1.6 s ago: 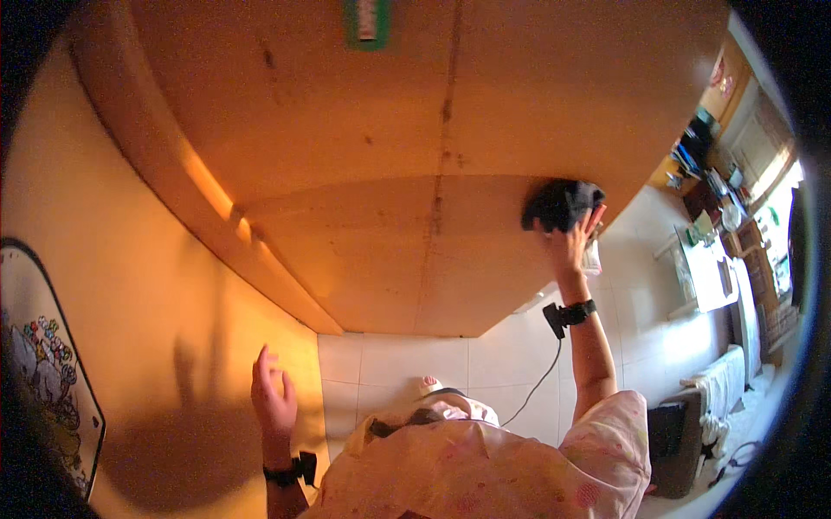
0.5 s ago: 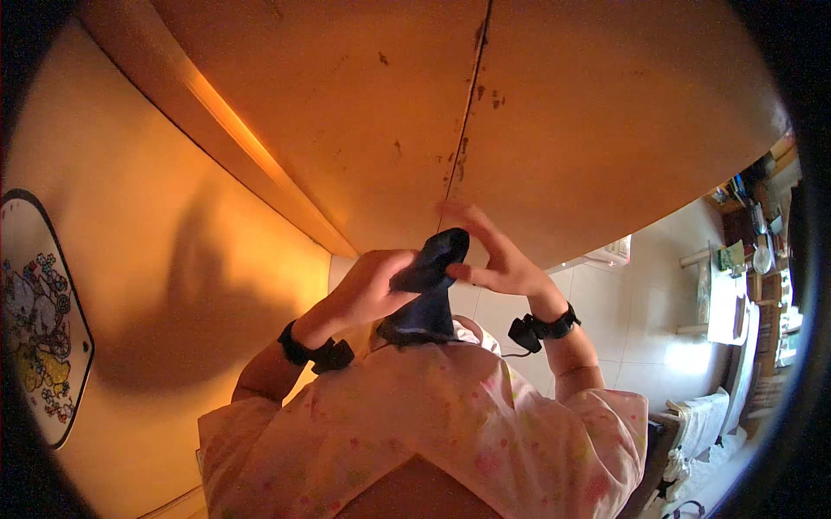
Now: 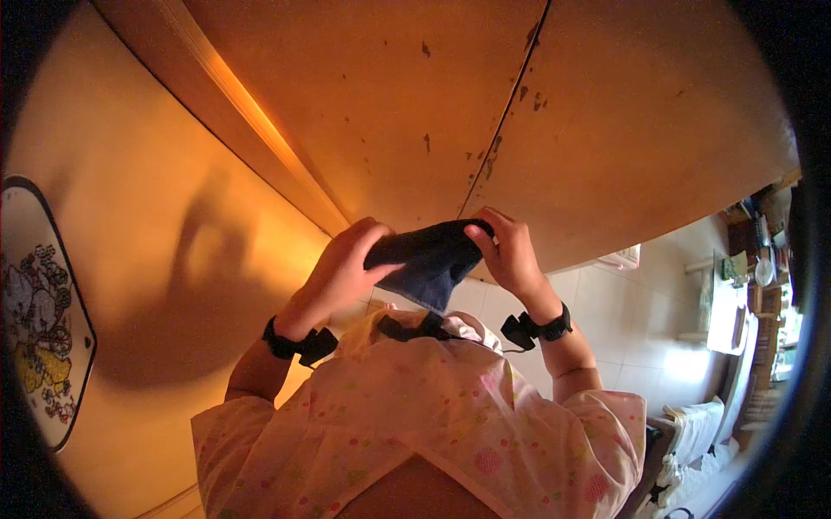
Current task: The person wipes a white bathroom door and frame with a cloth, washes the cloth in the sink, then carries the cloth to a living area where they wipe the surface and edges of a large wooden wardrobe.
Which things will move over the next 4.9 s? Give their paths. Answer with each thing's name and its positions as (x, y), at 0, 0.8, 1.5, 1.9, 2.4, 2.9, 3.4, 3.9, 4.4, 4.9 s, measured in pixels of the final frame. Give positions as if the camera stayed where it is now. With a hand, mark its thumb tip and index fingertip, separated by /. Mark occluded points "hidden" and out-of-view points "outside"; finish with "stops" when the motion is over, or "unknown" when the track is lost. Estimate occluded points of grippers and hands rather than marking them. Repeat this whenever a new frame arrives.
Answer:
dark blue cloth: (431, 259) (413, 248) (396, 246) (405, 230) (411, 272) (397, 253) (392, 253) (376, 271) (397, 237) (415, 222)
left hand: (398, 264)/(388, 235) (393, 246)/(390, 240) (358, 247)/(355, 220) (314, 233)/(312, 217) (305, 246)/(323, 235) (290, 245)/(299, 230) (309, 246)/(300, 245) (372, 251)/(375, 243) (369, 263)/(346, 224) (195, 370)/(148, 372)
right hand: (466, 231)/(471, 222) (457, 235)/(462, 225) (452, 217)/(450, 202) (523, 194)/(516, 188) (486, 227)/(470, 219) (496, 226)/(491, 221) (497, 226)/(504, 223) (400, 287)/(387, 283) (421, 246)/(411, 226) (441, 209)/(414, 217)

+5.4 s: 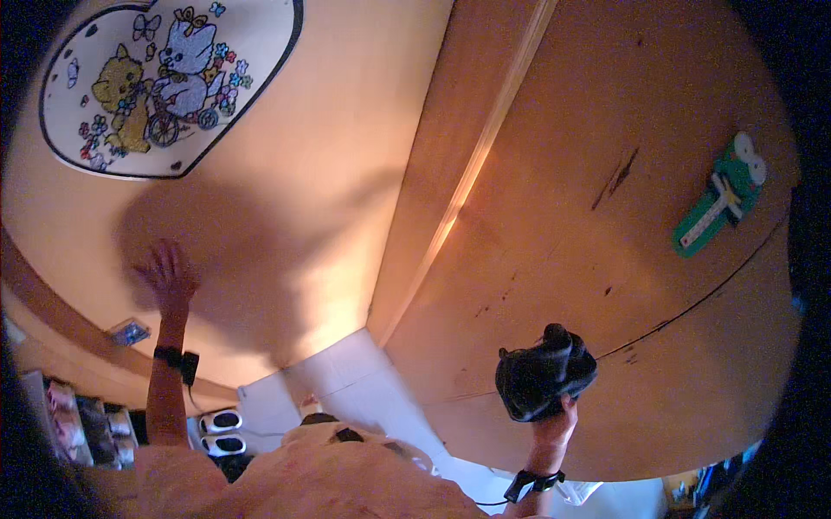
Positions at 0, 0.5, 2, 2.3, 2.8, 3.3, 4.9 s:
dark blue cloth: (545, 374) (623, 151) (521, 64) (459, 201) (487, 111) (416, 218) (422, 278)
left hand: (191, 266)/(172, 237) (210, 298)/(190, 258) (201, 296)/(179, 265) (201, 291)/(175, 265) (202, 295)/(176, 262) (199, 299)/(171, 267) (188, 296)/(158, 267)
right hand: (573, 395)/(563, 361) (611, 176)/(639, 149) (513, 47)/outside (444, 212)/(449, 179) (498, 80)/(495, 29) (406, 219)/(414, 195) (416, 285)/(413, 262)

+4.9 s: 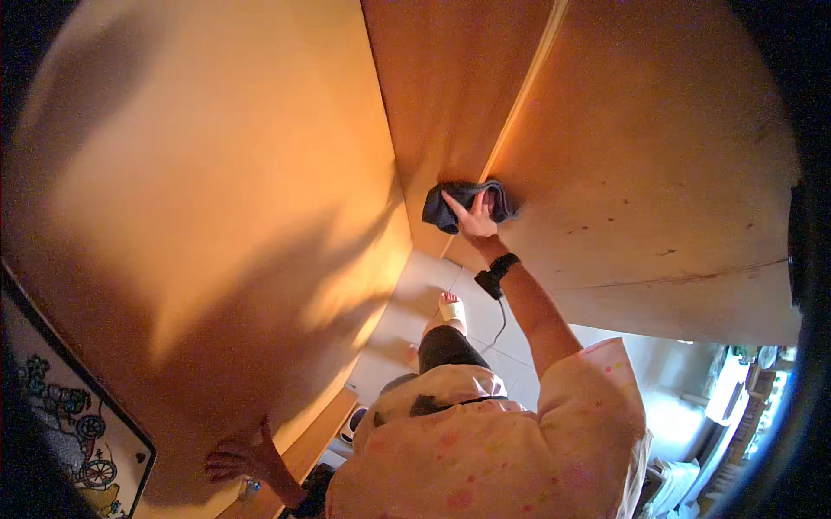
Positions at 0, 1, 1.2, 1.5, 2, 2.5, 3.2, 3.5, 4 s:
dark blue cloth: (465, 205) (449, 214) (424, 211) (416, 229) (447, 231) (440, 238) (439, 229) (452, 243) (433, 338)
left hand: (254, 417)/(214, 445) (257, 423)/(218, 457) (259, 429)/(218, 464) (256, 438)/(220, 475) unknown
right hand: (461, 215)/(445, 192) (461, 233)/(452, 203) (435, 227)/(422, 207) (419, 243)/(412, 223) (452, 247)/(444, 226) (448, 249)/(441, 235) (450, 241)/(441, 222) (460, 252)/(449, 235) (428, 301)/(416, 297)

